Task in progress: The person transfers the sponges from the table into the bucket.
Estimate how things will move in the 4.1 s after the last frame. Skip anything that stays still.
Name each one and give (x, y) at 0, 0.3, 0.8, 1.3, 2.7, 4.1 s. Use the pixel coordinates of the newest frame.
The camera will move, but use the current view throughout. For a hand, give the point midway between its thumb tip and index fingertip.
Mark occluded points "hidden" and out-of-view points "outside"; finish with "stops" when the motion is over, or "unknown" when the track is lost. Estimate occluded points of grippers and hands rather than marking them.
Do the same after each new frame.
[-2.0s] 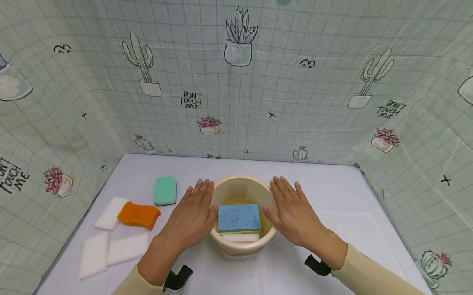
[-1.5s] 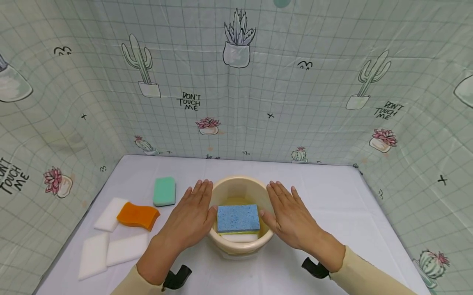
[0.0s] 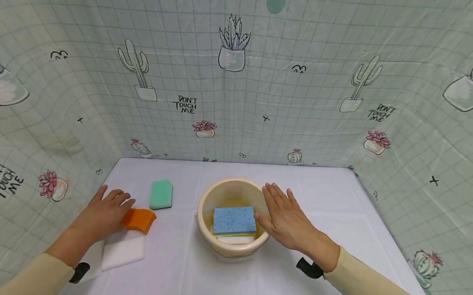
orange wavy sponge: (136, 220) (136, 220) (137, 217) (132, 192) (206, 176) (235, 210)
left hand: (133, 215) (133, 216) (130, 214) (124, 193) (197, 180) (229, 206)

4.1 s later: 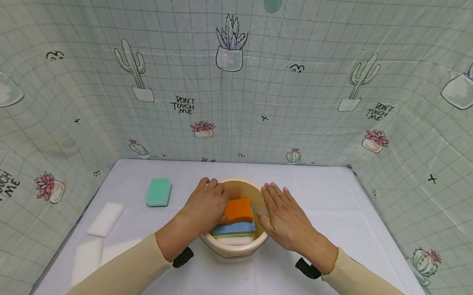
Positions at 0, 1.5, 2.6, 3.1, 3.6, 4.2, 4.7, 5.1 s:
orange wavy sponge: (234, 211) (241, 218) stops
mint green sponge: (159, 192) (159, 192) (158, 195) (156, 189) (160, 175) (191, 167) (227, 188) (235, 199)
left hand: (228, 206) (167, 185) (160, 187) (154, 183) (156, 174) (184, 169) (220, 190) (228, 200)

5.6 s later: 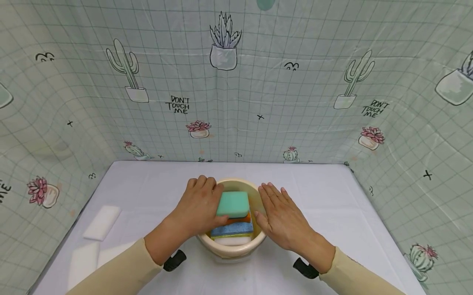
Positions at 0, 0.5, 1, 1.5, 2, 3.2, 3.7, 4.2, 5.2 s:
white rectangular sponge: (115, 250) (115, 250) (115, 250) (115, 250) hidden (121, 257) (123, 247) (137, 216) (209, 201)
left hand: (227, 203) (226, 203) (226, 202) (225, 197) (197, 183) (119, 258) (122, 247) (131, 217) (205, 204)

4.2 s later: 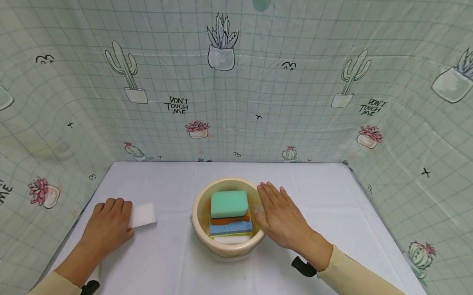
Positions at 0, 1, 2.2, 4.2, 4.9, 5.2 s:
white rectangular sponge: (137, 216) (207, 199) (231, 231) stops
left hand: (131, 217) (203, 203) (227, 226) (110, 216) (101, 230) (103, 225)

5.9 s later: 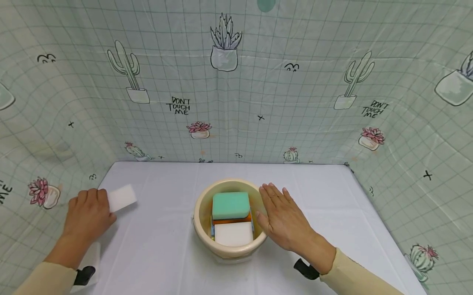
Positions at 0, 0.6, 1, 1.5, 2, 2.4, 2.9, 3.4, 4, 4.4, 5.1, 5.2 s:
white rectangular sponge: (117, 200) (156, 181) (197, 192) (231, 215) (233, 224) (232, 231) stops
white rectangular sponge: (89, 261) (89, 261) (89, 261) (89, 261) (89, 261) (89, 261) (89, 261) (89, 261) (89, 261) (85, 270) (102, 246) (110, 238)
left hand: (110, 205) (148, 186) (189, 194) (221, 216) (227, 223) (226, 223) (210, 206) (127, 215) (90, 250) (91, 250) (103, 240) (108, 234)

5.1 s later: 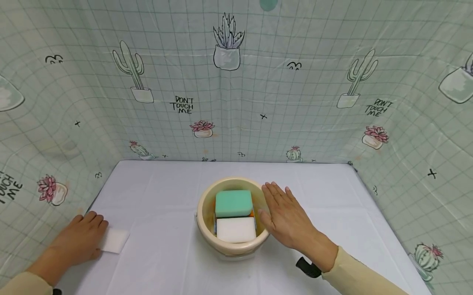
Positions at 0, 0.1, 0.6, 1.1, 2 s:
white rectangular sponge: (109, 239) (116, 231) (146, 199) (167, 181) (230, 216)
left hand: (109, 237) (113, 231) (144, 199) (165, 184) (225, 213)

